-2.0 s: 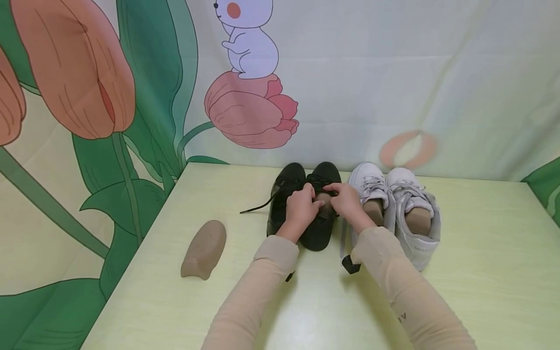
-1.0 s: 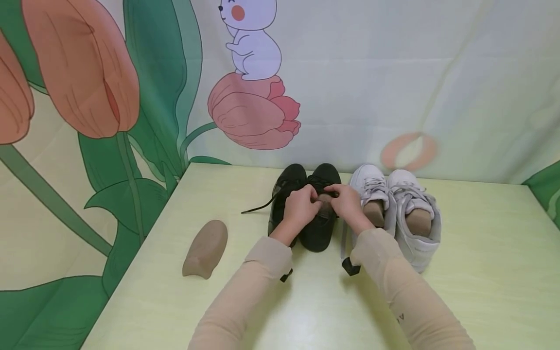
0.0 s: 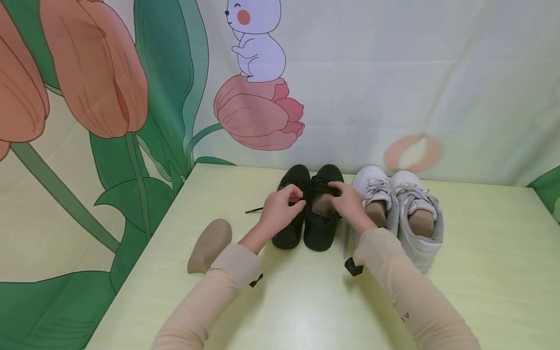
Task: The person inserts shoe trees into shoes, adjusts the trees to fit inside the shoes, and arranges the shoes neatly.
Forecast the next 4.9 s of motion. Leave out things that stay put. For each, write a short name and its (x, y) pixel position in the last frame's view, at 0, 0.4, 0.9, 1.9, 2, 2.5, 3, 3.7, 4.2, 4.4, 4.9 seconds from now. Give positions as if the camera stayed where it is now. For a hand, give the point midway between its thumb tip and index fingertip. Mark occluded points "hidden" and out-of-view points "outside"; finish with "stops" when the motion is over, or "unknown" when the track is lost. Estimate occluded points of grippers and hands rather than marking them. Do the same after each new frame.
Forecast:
left hand: (295, 197) (289, 198) (278, 201) (260, 209) (258, 210) (244, 217) (237, 221) (226, 226) (223, 231) (221, 232) (217, 237)

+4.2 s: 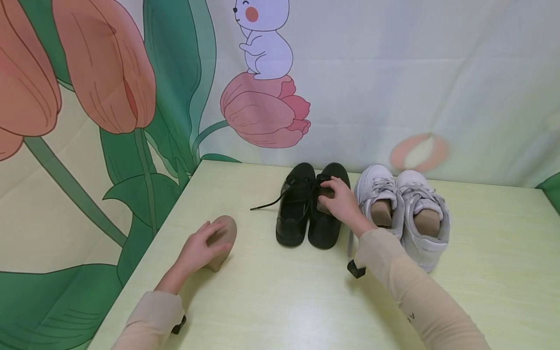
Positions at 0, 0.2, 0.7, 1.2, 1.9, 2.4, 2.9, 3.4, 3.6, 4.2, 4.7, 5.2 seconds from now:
tan shoe tree: (219, 241) (219, 241) (216, 243) (213, 244) (213, 244) (216, 241) (221, 237) (225, 232) (226, 229) (230, 224) (234, 219) (245, 214)
left hand: (228, 227) (226, 229) (223, 233) (219, 240) (218, 242) (218, 239) (220, 236) (224, 230) (226, 230) (231, 227) (236, 225) (244, 223)

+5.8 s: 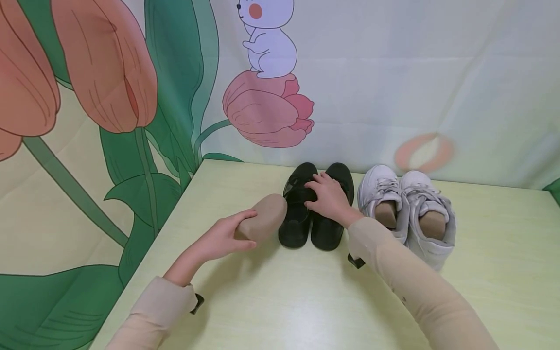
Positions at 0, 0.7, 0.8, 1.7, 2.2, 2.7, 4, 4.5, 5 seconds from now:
tan shoe tree: (263, 219) (271, 217) (270, 216) (276, 214) (281, 216) (286, 218) (295, 215) (299, 209) (298, 209)
left hand: (254, 221) (261, 219) (261, 218) (265, 215) (269, 217) (274, 217) (285, 213) (291, 206) (291, 203)

